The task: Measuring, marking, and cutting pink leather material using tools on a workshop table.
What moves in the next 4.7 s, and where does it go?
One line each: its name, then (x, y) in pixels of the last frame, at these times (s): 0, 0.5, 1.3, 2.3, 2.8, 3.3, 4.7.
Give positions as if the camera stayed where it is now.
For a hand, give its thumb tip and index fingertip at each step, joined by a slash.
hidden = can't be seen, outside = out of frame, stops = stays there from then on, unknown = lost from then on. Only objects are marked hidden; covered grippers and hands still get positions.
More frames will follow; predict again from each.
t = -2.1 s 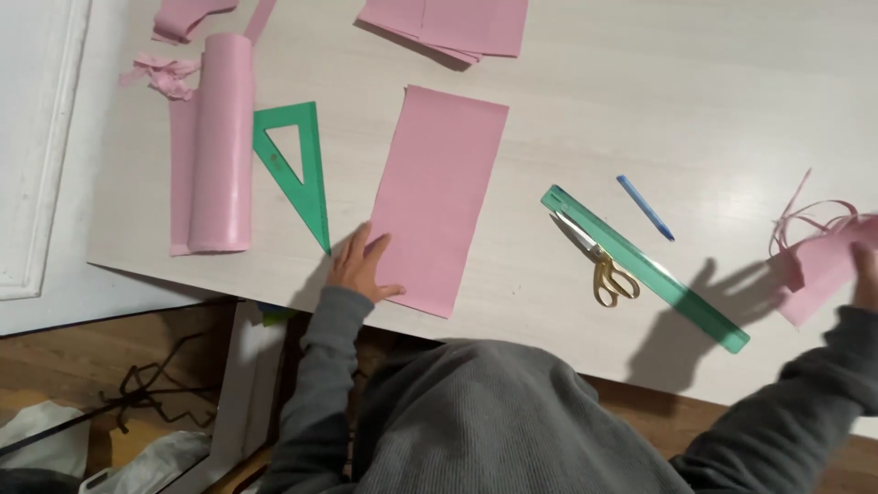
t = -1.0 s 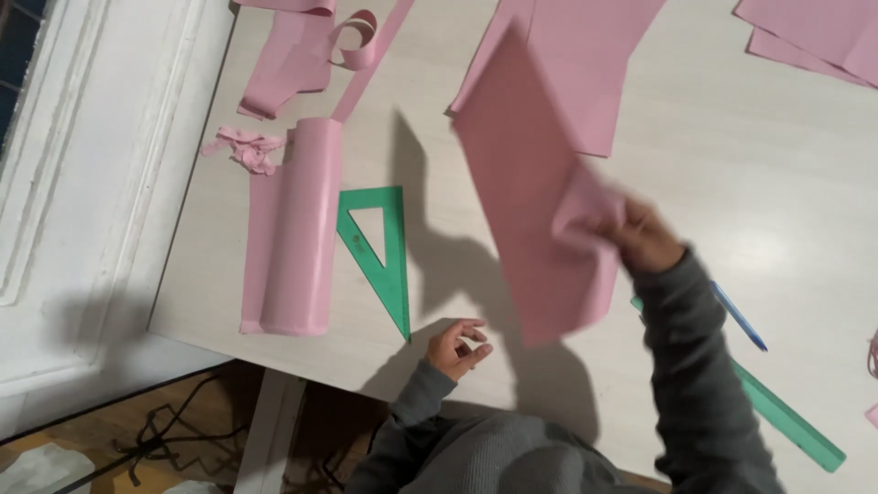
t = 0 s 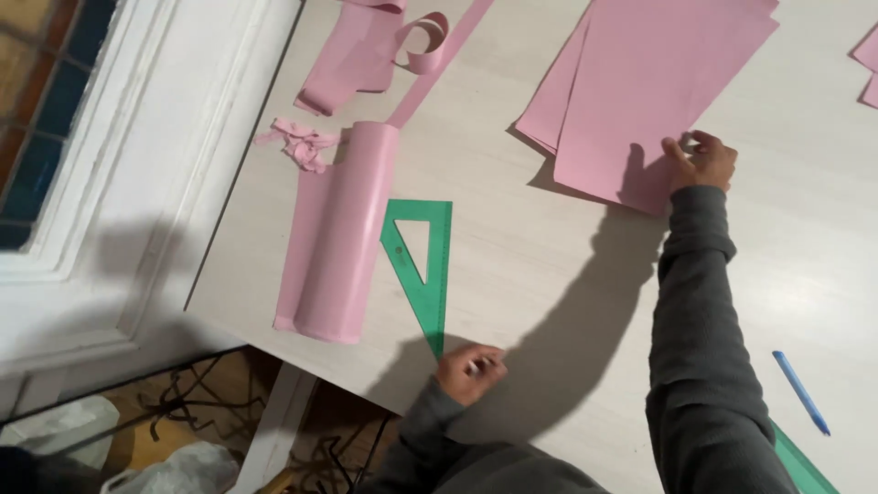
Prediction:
rectangular pink leather panel: (652, 89) (660, 76) (633, 99) (600, 126) (594, 121) (603, 121) (590, 115)
stack of pink leather panels: (617, 82) (617, 82) (683, 52) (692, 73) (698, 68) (731, 60) (781, 39)
left hand: (497, 366)/(495, 348) (400, 275)/(382, 258) (534, 128)/(515, 99) (517, 149)/(507, 145) (499, 139)/(481, 167) (517, 153)/(502, 148) (548, 180)/(515, 137)
right hand: (663, 143)/(689, 142) (646, 153)/(692, 135) (684, 132)/(710, 118) (627, 171)/(657, 157) (638, 225)/(648, 202) (642, 222)/(680, 189) (602, 236)/(647, 201)

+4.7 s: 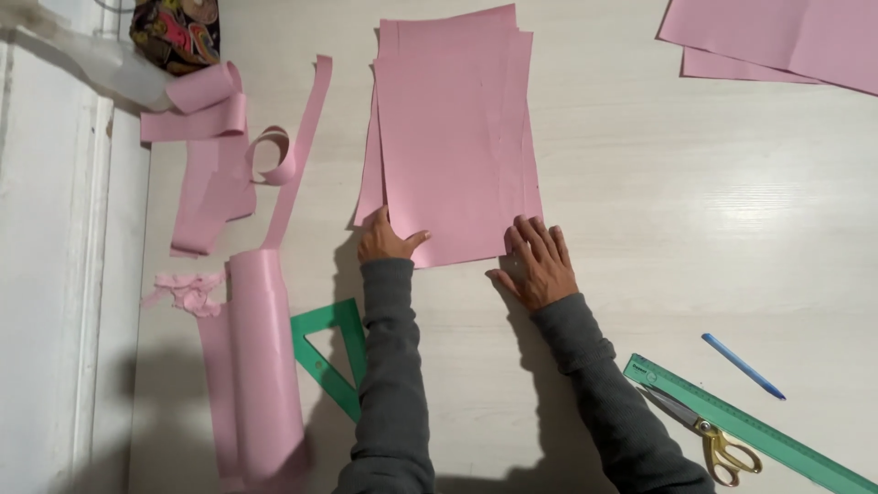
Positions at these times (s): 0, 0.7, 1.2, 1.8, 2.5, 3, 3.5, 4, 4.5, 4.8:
rectangular pink leather panel: (439, 158) (381, 154) (389, 154) (407, 178) (413, 191) (441, 188) (434, 182) (433, 175) (438, 175) (443, 178)
stack of pink leather panels: (453, 130) (469, 146) stops
left hand: (428, 232)/(380, 205) (371, 223)/(356, 231) (375, 228)/(361, 221) (390, 245)/(387, 239) (399, 251)/(406, 260) (405, 247)/(395, 249) (401, 247)/(392, 234) (401, 249)/(390, 232) (406, 246)/(393, 233) (411, 253)/(398, 237)
right hand: (490, 271)/(514, 224) (512, 260)/(546, 209) (512, 261)/(535, 213) (513, 257)/(536, 215) (501, 268)/(490, 253) (485, 297)/(481, 281) (495, 289)/(485, 264) (509, 257)/(509, 234) (485, 248)/(497, 226) (486, 242)/(498, 231)

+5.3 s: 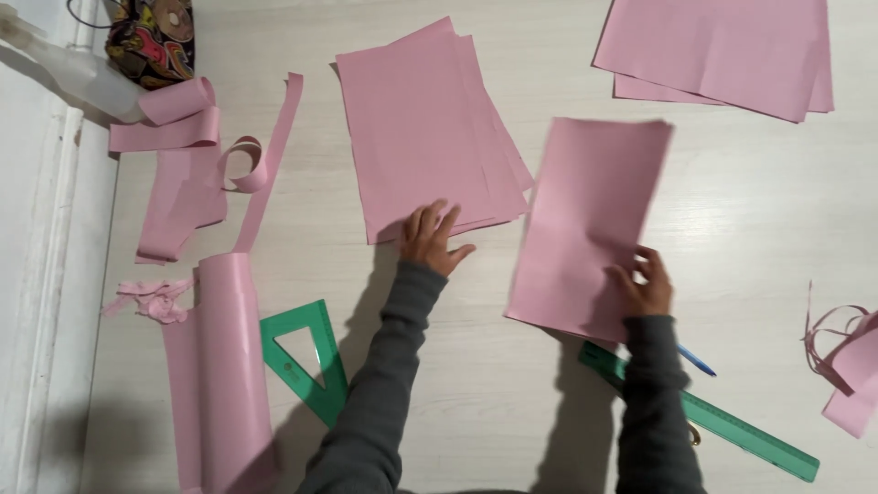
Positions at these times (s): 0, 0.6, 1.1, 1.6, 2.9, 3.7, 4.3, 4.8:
rectangular pink leather panel: (593, 226) (641, 237) (502, 168) (459, 146) (616, 193) (610, 174) (443, 184) (475, 237)
stack of pink leather panels: (428, 134) (429, 132) (329, 101) (353, 91) (411, 132) (415, 130) (398, 120) (422, 135)
left hand: (469, 245)/(456, 208) (444, 199)/(429, 216) (292, 157)/(295, 155) (346, 151)/(345, 144) (448, 195)/(462, 181) (382, 176)/(381, 143) (377, 173)/(392, 148) (447, 220)/(459, 210)
right hand: (612, 266)/(630, 249) (656, 286)/(673, 259) (541, 205)/(548, 175) (514, 162)/(517, 161) (647, 236)/(641, 230) (637, 211)/(633, 201) (469, 170)/(473, 150) (505, 214)/(507, 186)

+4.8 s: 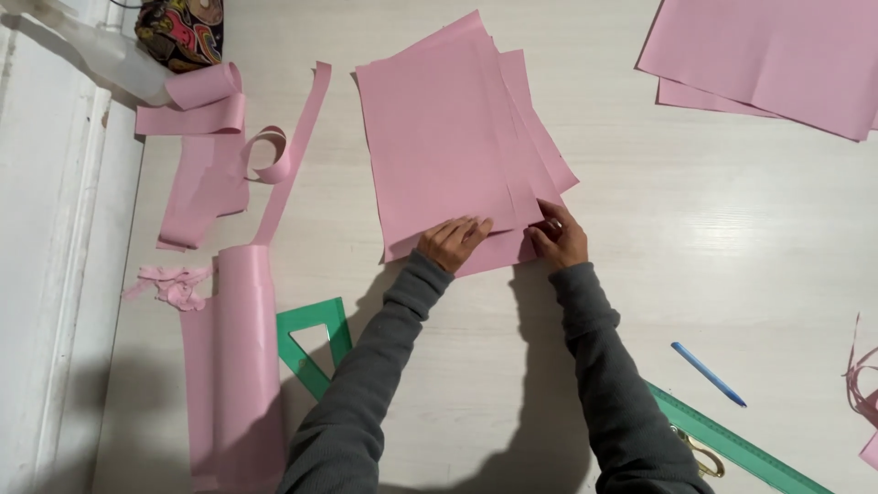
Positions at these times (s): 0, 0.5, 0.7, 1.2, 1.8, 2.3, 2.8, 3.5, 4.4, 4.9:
stack of pink leather panels: (456, 137) (453, 166) stops
pink leather roll: (248, 368) (248, 368) (245, 372) (287, 368) (340, 419) (330, 440) (300, 429) (270, 424) (227, 453) (235, 424)
green set square: (316, 343) (316, 343) (316, 343) (291, 350) (257, 363) stops
creased pink leather piece: hidden hidden hidden hidden hidden hidden hidden hidden (285, 442) (300, 406)
left hand: (472, 226)/(487, 219) (395, 329)/(386, 315) (286, 391)/(223, 381) (314, 440)/(264, 416) (353, 487)/(298, 446) (310, 465)/(272, 443) (467, 469)/(452, 433) outside/(296, 490) outside (265, 485)/(210, 468)
right hand: (534, 227)/(539, 198) (517, 306)/(511, 286) (461, 375)/(449, 352) (358, 406)/(341, 372) (365, 425)/(352, 396) outside/(395, 444) (499, 411)/(488, 376) (493, 438)/(501, 423) outside/(663, 480) unknown

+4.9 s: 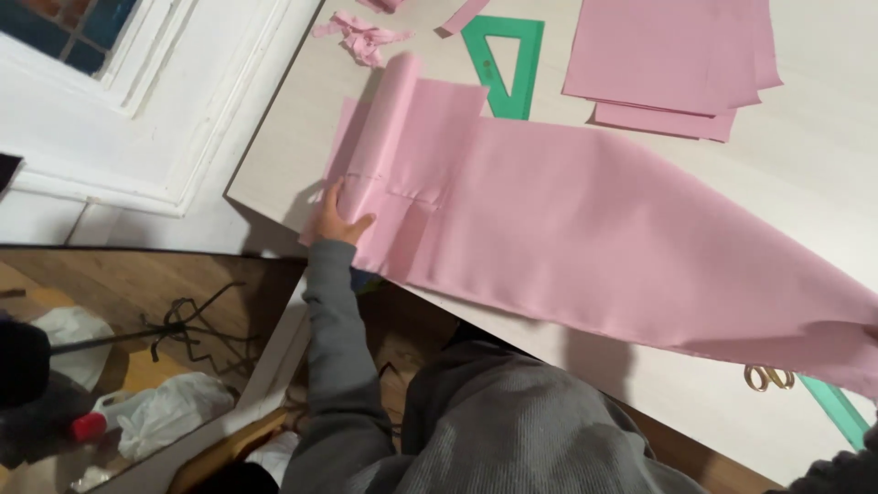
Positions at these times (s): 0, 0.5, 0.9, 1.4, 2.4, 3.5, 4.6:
pink leather roll: (376, 154) (344, 144) (433, 160) (474, 234) (674, 285) (719, 321) (664, 294)
long pink leather sheet: (582, 253) (555, 229) (532, 210) stops
creased pink leather piece: (432, 172) (431, 165) (555, 174) (616, 217) (544, 208) (536, 216) (440, 179)
square pink leather piece: hidden hidden hidden hidden (603, 249) (660, 281) (603, 268)
left hand: (373, 216)/(339, 176) (363, 232)/(360, 211) (421, 265)/(440, 239) (458, 229)/(474, 227) (466, 229)/(454, 204) (438, 218)/(434, 199) (431, 227)/(426, 182)

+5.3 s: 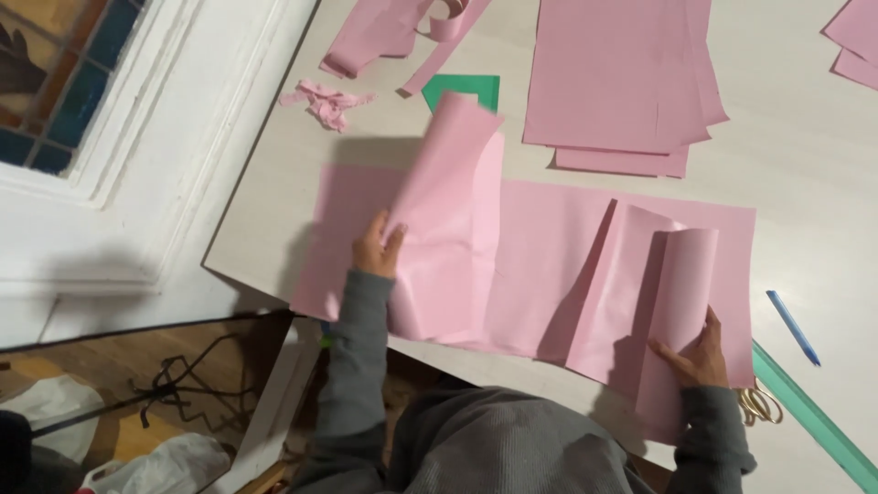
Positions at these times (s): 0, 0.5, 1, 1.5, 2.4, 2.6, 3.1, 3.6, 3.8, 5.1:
pink leather roll: (679, 327) (679, 354) (669, 359) (608, 308) (669, 318) (671, 308) (680, 299) (686, 292) (688, 289) (610, 314)
creased pink leather piece: (442, 226) outside (415, 17) (357, 77) stops
square pink leather piece: (617, 295) (631, 315) (619, 310) (566, 275) (452, 222) (454, 248) (460, 246) (493, 269) (512, 273) (514, 271)
left hand: (402, 229)/(382, 214) outside (384, 25)/outside (547, 286)/(550, 265) (366, 206)/(365, 189) (378, 244)/(368, 226) (373, 254)/(375, 250) (467, 359)/(463, 341) (508, 373)/(505, 356) (557, 332)/(552, 321)
right hand: (651, 346)/(705, 304) (654, 366)/(711, 334) (643, 370)/(688, 341) (606, 323)/(604, 295) (673, 326)/(650, 298) (657, 318)/(682, 288) (657, 317)/(711, 280) (667, 309)/(717, 279) (670, 308)/(715, 279) (631, 341)/(603, 313)

